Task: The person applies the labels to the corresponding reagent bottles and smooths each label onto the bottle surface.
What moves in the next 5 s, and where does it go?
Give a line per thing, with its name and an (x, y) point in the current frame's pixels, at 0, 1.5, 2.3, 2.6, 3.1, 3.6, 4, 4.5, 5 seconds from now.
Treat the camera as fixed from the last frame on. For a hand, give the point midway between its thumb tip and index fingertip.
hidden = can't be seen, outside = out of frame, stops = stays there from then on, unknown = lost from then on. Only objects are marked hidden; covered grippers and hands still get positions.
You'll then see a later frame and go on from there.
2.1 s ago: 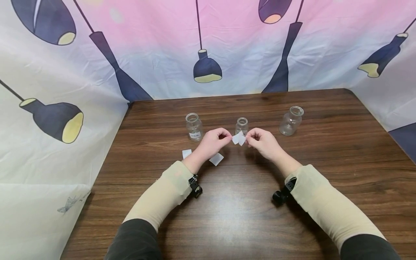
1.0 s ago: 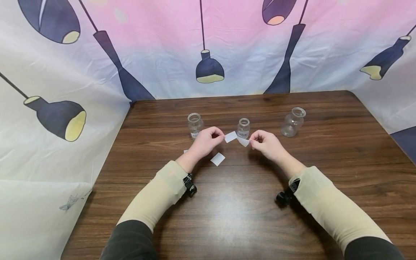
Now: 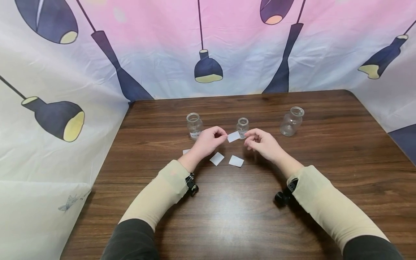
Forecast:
white label with writing: (234, 136) (252, 139) (258, 138) (262, 138) (270, 135) (276, 133) (282, 133) (289, 132) (293, 132)
left hand: (221, 137) (242, 138) (248, 137) (252, 137) (260, 133) (267, 134) (273, 136) (281, 138) (285, 138)
right hand: (241, 140) (252, 138) (259, 136) (264, 136) (271, 134) (278, 132) (282, 133) (290, 131) (294, 131)

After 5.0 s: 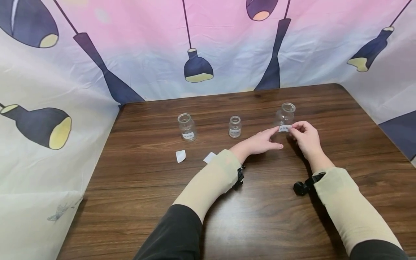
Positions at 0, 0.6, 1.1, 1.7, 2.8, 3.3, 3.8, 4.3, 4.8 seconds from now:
left hand: (277, 135) (279, 134) (277, 133) (271, 124) (276, 117) (274, 117) (274, 117) (274, 118) (277, 119)
right hand: (286, 128) (287, 127) (287, 126) (289, 123) (286, 117) (286, 117) (288, 118) (289, 118) (285, 120)

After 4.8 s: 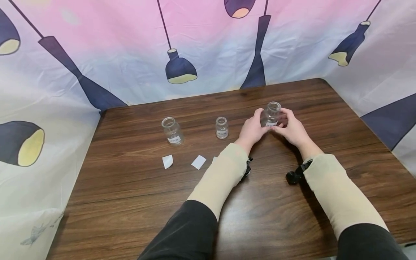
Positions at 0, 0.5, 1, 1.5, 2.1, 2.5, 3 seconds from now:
left hand: (263, 118) (261, 118) (260, 117) (260, 117) (258, 109) (259, 103) (250, 93)
right hand: (271, 118) (273, 117) (273, 116) (274, 115) (278, 112) (280, 108) (280, 104)

